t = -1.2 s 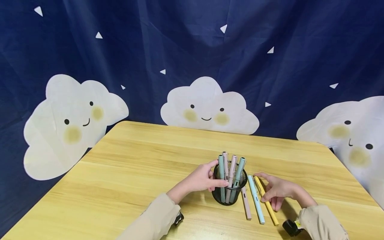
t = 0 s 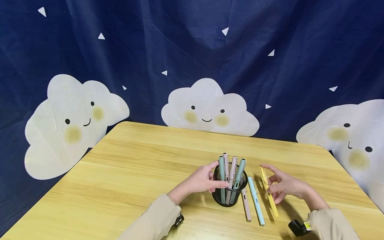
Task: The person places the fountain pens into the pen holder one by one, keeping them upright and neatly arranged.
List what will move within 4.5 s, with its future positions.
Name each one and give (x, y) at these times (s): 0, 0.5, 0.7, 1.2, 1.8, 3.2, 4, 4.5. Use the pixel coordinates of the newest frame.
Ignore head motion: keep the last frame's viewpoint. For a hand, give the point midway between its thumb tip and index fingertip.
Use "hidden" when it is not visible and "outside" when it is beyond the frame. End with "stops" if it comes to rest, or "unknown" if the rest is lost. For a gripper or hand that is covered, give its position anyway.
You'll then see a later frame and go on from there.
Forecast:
yellow fountain pen: (269, 192) (267, 184) (266, 179) (265, 172) (263, 163) (254, 160) (250, 164) (246, 166)
right hand: (263, 178) (263, 176) (264, 172) (263, 164) (264, 155) (259, 153) (253, 152) (248, 155)

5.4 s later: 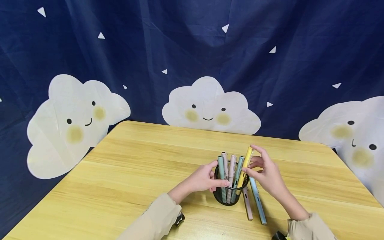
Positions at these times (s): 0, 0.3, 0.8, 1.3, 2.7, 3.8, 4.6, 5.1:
yellow fountain pen: (244, 171) (241, 176) (237, 181) stops
right hand: (247, 159) (243, 161) (239, 164) (244, 162) (251, 173) (253, 180) (252, 186) (252, 186)

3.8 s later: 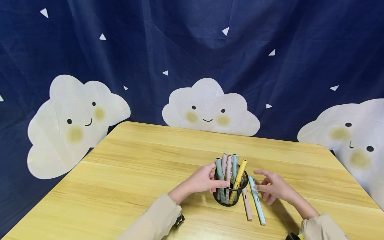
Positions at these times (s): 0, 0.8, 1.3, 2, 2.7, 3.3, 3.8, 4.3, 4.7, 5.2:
light blue fountain pen: (257, 200) (257, 200) (257, 200) (257, 200) (258, 200) (261, 195) (261, 191) (261, 183) (261, 175) (259, 170)
right hand: (253, 181) (252, 186) (252, 187) (252, 187) (251, 187) (254, 182) (256, 177) (259, 171) (260, 163) (260, 158)

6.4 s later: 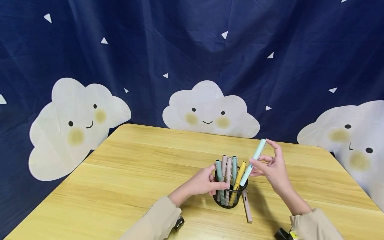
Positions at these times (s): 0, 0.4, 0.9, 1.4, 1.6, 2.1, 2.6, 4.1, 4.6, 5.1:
light blue fountain pen: (253, 163) (251, 165) (249, 168) (247, 171) (245, 173) (243, 177) (241, 179) (226, 182) stops
right hand: (260, 152) (258, 154) (255, 157) (250, 158) (249, 160) (247, 163) (245, 165) (240, 169) (245, 167) (246, 169)

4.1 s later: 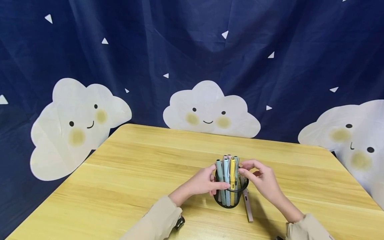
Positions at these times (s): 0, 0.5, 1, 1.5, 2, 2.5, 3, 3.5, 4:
right hand: (241, 169) (246, 167) (247, 168) (248, 173) (244, 176) (243, 181) (242, 184) stops

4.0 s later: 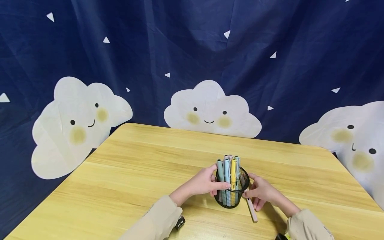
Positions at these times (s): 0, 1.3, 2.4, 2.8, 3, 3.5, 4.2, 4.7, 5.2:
pale pink fountain pen: (248, 199) (253, 199) (257, 189) (259, 185) (261, 181) (262, 171) (256, 161) (249, 165) hidden
right hand: (243, 185) (245, 186) (253, 177) (254, 173) (255, 169) (260, 158) (261, 149) (255, 152) unknown

